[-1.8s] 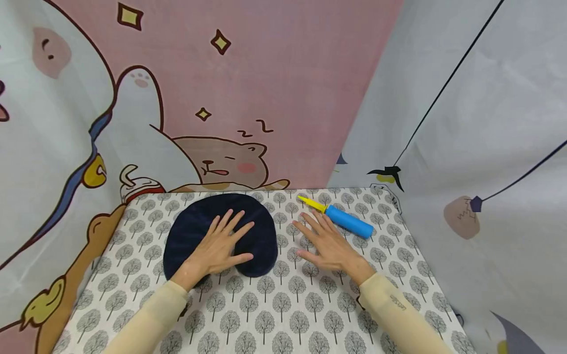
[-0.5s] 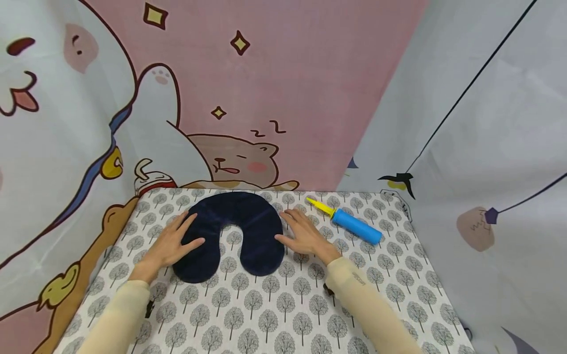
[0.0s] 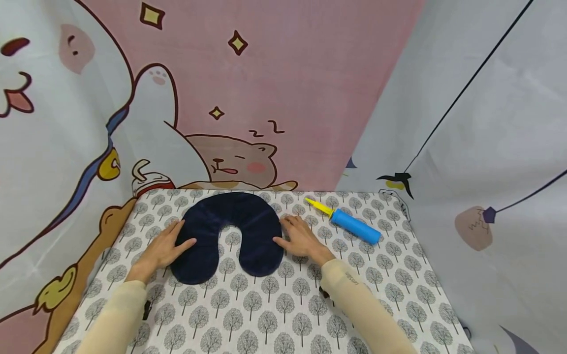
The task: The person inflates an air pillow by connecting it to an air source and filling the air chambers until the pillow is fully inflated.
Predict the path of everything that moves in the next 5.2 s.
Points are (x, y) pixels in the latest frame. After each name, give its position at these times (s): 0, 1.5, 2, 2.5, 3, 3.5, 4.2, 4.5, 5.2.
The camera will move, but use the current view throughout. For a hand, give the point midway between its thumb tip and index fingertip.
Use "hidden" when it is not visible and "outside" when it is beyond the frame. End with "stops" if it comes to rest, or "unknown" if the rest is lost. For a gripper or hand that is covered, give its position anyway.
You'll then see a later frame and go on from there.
navy U-shaped inflatable neck pillow: (231, 213) (231, 214) (236, 216) (243, 219) stops
left hand: (195, 230) (185, 232) (196, 216) (205, 204) (206, 210) (225, 232) (238, 260) (237, 267) (235, 269)
right hand: (282, 229) (285, 233) (287, 249) (278, 269) (286, 254) (290, 229) (288, 221) stops

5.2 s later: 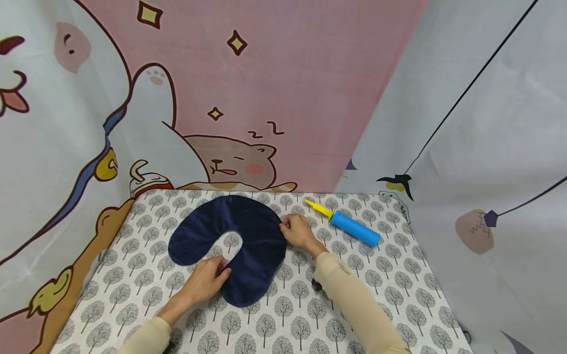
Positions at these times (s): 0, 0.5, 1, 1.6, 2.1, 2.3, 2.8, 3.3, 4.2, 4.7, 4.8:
navy U-shaped inflatable neck pillow: (243, 222) (246, 226) (246, 232) (246, 233) (246, 233) (247, 233) (255, 238) (255, 245) stops
left hand: (233, 271) (222, 260) (210, 263) (232, 257) (233, 258) (233, 258) (234, 259) (232, 259) (270, 293) (266, 296) (264, 297)
right hand: (288, 226) (291, 240) (285, 259) (283, 230) (277, 225) (279, 226) (293, 237) (291, 252) (297, 265) (296, 275) (295, 277)

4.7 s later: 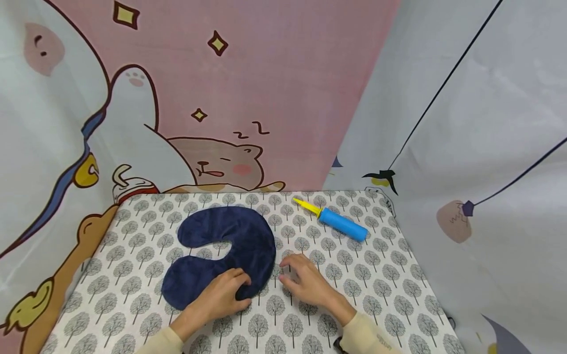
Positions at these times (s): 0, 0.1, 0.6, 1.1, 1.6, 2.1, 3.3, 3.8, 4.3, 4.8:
left hand: (256, 296) (255, 297) (253, 293) (252, 288) (251, 289) (251, 288) (251, 296) (254, 296) (270, 267) (275, 262)
right hand: (286, 273) (285, 275) (280, 281) (265, 287) (263, 284) (265, 284) (286, 258) (286, 254) stops

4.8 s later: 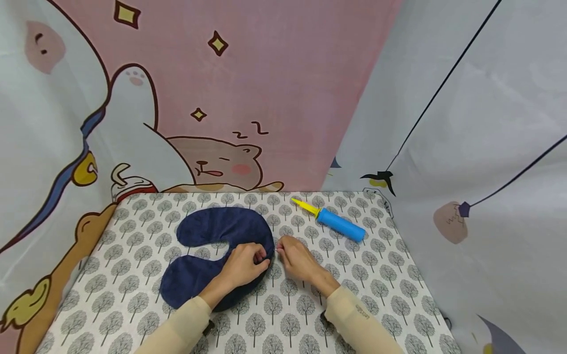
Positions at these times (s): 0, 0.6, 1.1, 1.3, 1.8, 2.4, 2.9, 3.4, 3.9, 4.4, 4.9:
left hand: (273, 261) (271, 261) (269, 265) (268, 267) (271, 260) (279, 248) (275, 249) (274, 251) (270, 250) (256, 243) (251, 246)
right hand: (284, 251) (284, 244) (286, 235) (286, 232) (286, 231) (285, 232) (288, 230) (288, 222) (286, 220) (286, 227) (275, 257)

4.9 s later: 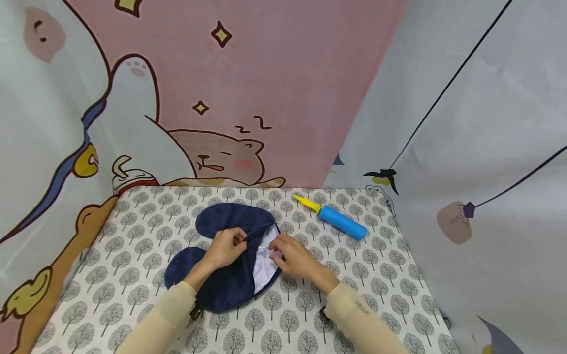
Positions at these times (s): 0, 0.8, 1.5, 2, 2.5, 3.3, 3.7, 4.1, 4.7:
left hand: (251, 242) (252, 243) (254, 241) (268, 251) (275, 249) stops

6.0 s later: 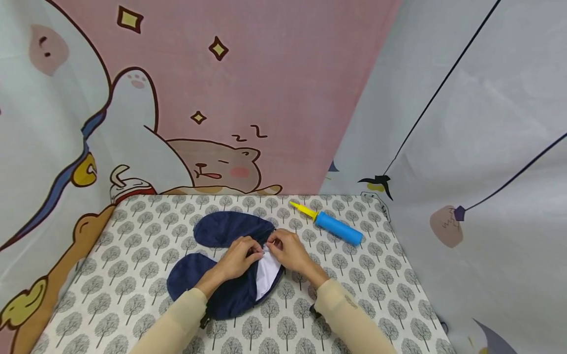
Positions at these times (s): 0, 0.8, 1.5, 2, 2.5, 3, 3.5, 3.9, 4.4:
blue hand pump with yellow nozzle: (331, 225) (331, 225) (331, 225) (331, 225) (330, 224) (330, 223) (331, 225) (333, 232) (324, 248)
right hand: (274, 245) (312, 239) (338, 227) (339, 223) (338, 223) (338, 223) (338, 225) (340, 233) (329, 250)

